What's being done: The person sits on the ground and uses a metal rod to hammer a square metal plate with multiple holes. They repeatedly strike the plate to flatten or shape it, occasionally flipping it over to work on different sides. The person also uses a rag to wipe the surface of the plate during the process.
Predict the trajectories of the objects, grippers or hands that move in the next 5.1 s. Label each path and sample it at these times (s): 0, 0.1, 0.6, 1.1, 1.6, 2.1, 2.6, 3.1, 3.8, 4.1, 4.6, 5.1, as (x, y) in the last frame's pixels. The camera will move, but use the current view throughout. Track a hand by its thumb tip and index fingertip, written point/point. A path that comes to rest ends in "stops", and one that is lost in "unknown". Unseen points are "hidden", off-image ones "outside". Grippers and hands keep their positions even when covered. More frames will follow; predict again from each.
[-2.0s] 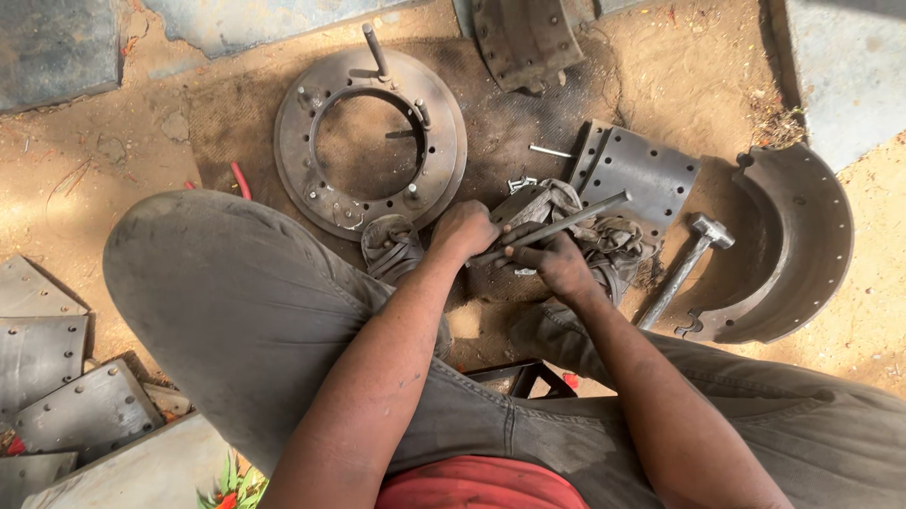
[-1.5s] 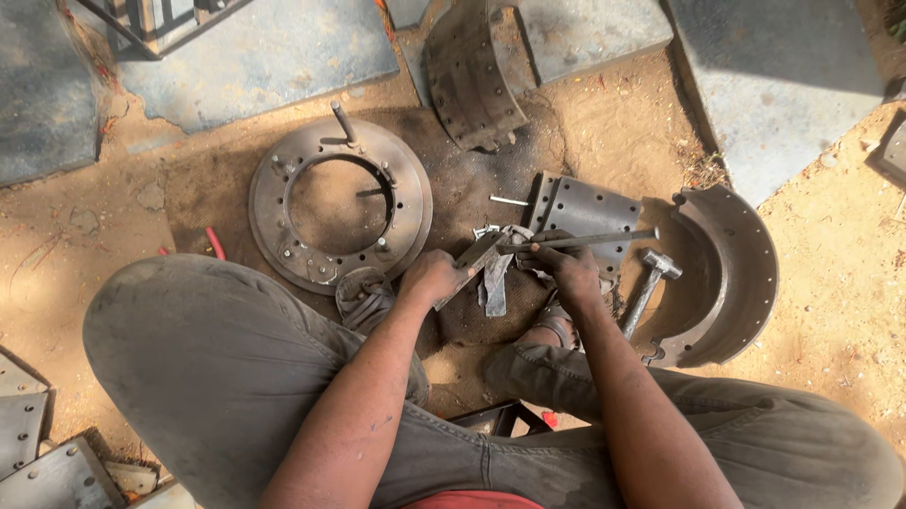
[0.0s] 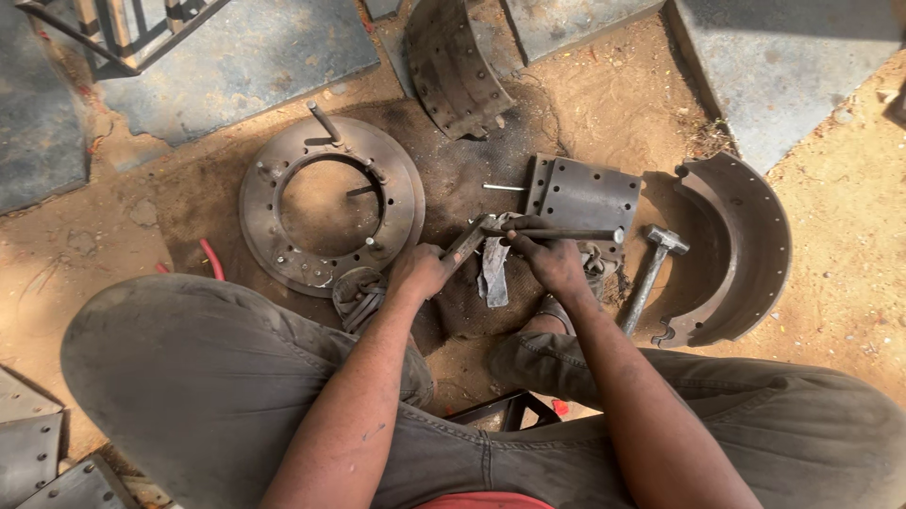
metal rod: (555, 235) (574, 226) (504, 275) (471, 286) stops
dirty grey rag: (583, 260) (583, 260) (583, 260) (535, 248) (534, 236) (508, 256) (521, 236) (519, 237) (546, 232) (541, 239) (532, 242) (531, 254)
right hand: (512, 232)/(510, 228) (528, 226)/(525, 225) (498, 294)/(493, 297) (558, 267)/(562, 260) (602, 204)/(601, 178) (509, 248)/(504, 243) (479, 248)/(475, 236) (525, 217)/(531, 216) (516, 218)/(515, 213) (481, 251)/(480, 237) (464, 286)/(455, 263) (468, 282)/(463, 281)

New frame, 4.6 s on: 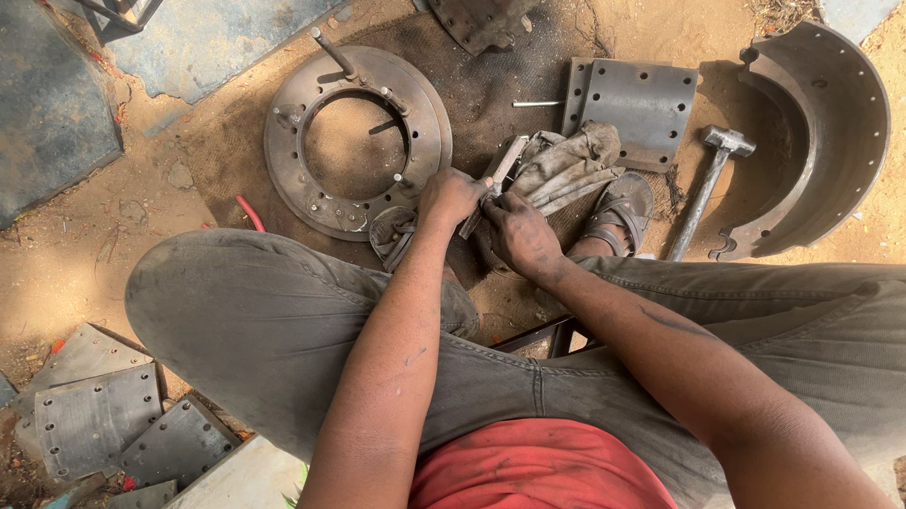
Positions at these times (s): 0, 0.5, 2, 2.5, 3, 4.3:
dirty grey rag: (563, 167) (560, 182) (553, 191) (550, 178) (549, 179) (565, 165)
left hand: (492, 181)/(477, 196) (489, 182)/(477, 197) (482, 180)/(464, 191) (486, 180)/(470, 194) (478, 176)/(464, 200) (468, 189)/(463, 194)
right hand: (497, 225)/(486, 202) (501, 221)/(496, 220) (490, 271)/(490, 273) (483, 218)/(479, 213) (514, 197)/(508, 206) (527, 190)/(515, 156)

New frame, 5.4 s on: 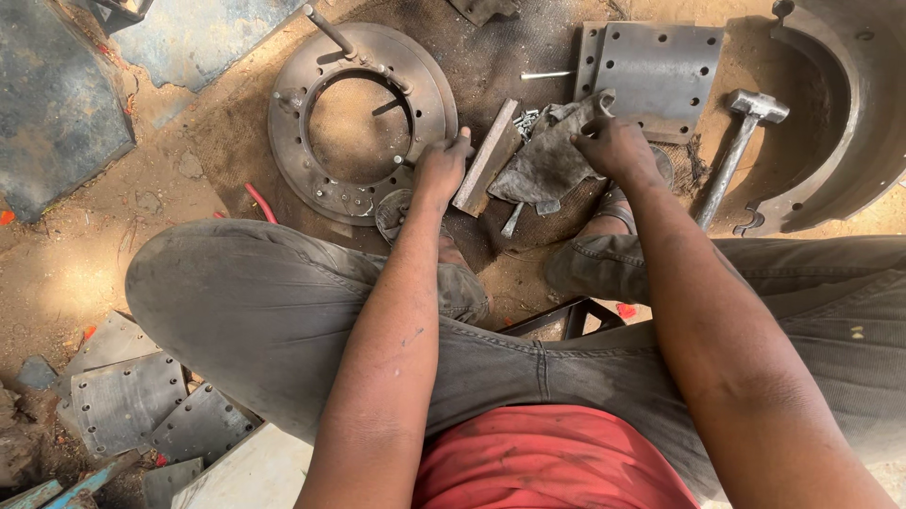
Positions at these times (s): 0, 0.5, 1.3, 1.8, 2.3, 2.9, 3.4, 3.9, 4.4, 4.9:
dirty grey rag: (552, 156) (568, 146) stops
left hand: (465, 132)/(470, 149) (456, 124)/(468, 145) (453, 119)/(465, 145) (455, 120)/(466, 144) (456, 120)/(466, 146) (457, 122)/(466, 145) (460, 124)/(470, 149) (471, 134)/(464, 141) (488, 157)/(481, 157) (486, 161)/(481, 161)
right hand: (573, 140)/(584, 133) (533, 175)/(502, 120) (489, 231)/(472, 192) (491, 237)/(464, 201) (495, 228)/(466, 194) (510, 211)/(477, 183) (507, 203)/(477, 167) (518, 187)/(488, 139) (536, 169)/(522, 107) (534, 170)/(523, 104)

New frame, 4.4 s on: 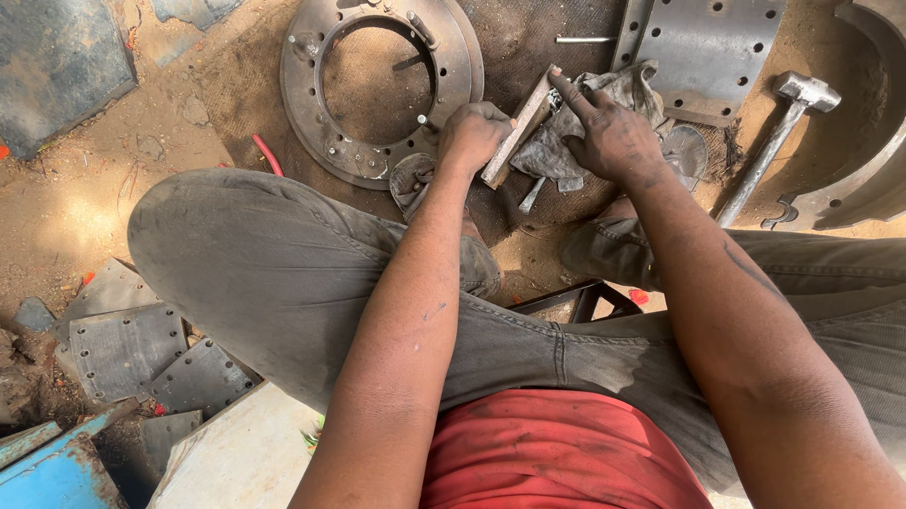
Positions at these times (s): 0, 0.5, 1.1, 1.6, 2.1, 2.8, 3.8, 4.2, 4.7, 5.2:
square brake lining plate with holes: (520, 126) (519, 129) (535, 144) (546, 164) (594, 146) (594, 128) (595, 107) (594, 107) (593, 105) (594, 113)
left hand: (514, 125)/(506, 125) (512, 130)/(506, 129) (519, 136)/(515, 140) (529, 141)/(518, 139) (501, 89)/(534, 96) (517, 73)/(526, 90) (545, 80)/(530, 96) (510, 67)/(517, 83) (517, 61)/(526, 74) (509, 75)/(524, 94)
right hand: (565, 143)/(557, 73) (562, 144)/(559, 69) (551, 124)/(562, 133) (536, 153)/(538, 165) (648, 127)/(634, 133) (676, 102)/(647, 129) (664, 87)/(666, 112) (732, 79)/(652, 103) (729, 75)/(645, 93) (697, 78)/(651, 110)

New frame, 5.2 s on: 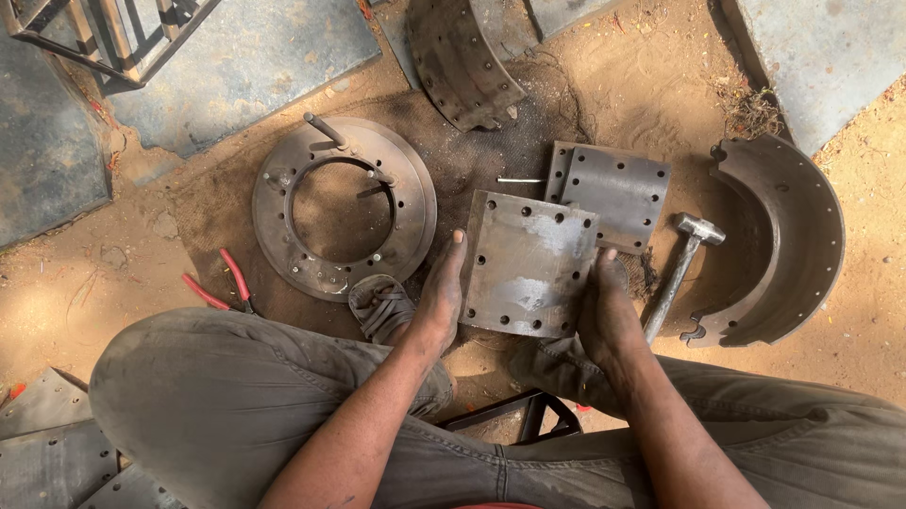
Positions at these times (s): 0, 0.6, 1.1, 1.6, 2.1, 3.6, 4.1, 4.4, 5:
square brake lining plate with holes: (528, 264) (526, 304) (459, 325) (455, 319) (454, 353) (547, 288) (549, 288) (547, 289) (551, 281)
left hand: (453, 235)/(467, 236) (493, 282)/(483, 217) (452, 264)/(485, 263) (480, 300)/(537, 293) (498, 356)/(529, 273) (464, 234)/(503, 235) (466, 233)/(501, 234) (465, 234)/(502, 236) (469, 232)/(508, 230)
right hand: (609, 251)/(576, 257) (586, 264)/(602, 274) (510, 397)/(506, 296) (411, 495)/(405, 380) (497, 432)/(545, 306) (647, 249)/(600, 241) stops

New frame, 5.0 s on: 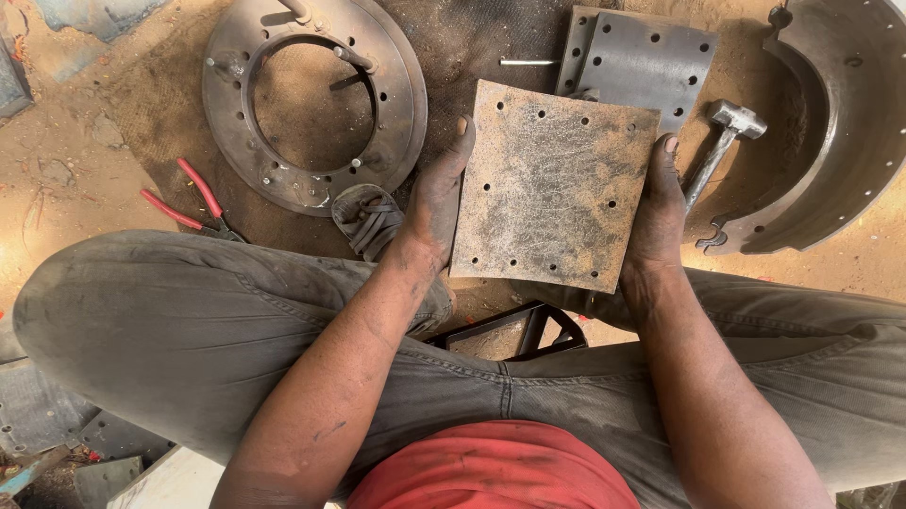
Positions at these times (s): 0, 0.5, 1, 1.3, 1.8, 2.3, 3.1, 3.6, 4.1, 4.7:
square brake lining plate with holes: (553, 187) (553, 187) (561, 186) (561, 187) (560, 189) (559, 192) (559, 197) (559, 216) (608, 279) (603, 283)
left hand: (454, 126)/(504, 125) (467, 130)/(486, 124) (469, 131)/(476, 123) (478, 140)/(507, 145) (468, 133)/(503, 122) (473, 139)/(499, 119) (449, 137)/(510, 137) (518, 199)/(542, 142) (566, 286)/(590, 207) (565, 275)/(584, 206)
right hand: (671, 142)/(619, 139) (669, 143)/(617, 138) (682, 153)/(634, 133) (690, 158)/(637, 130) (688, 155)/(634, 136) (688, 154)/(634, 137) (679, 157)/(635, 137) (633, 160)/(590, 158) (598, 193)/(569, 181) (578, 212)/(557, 193)

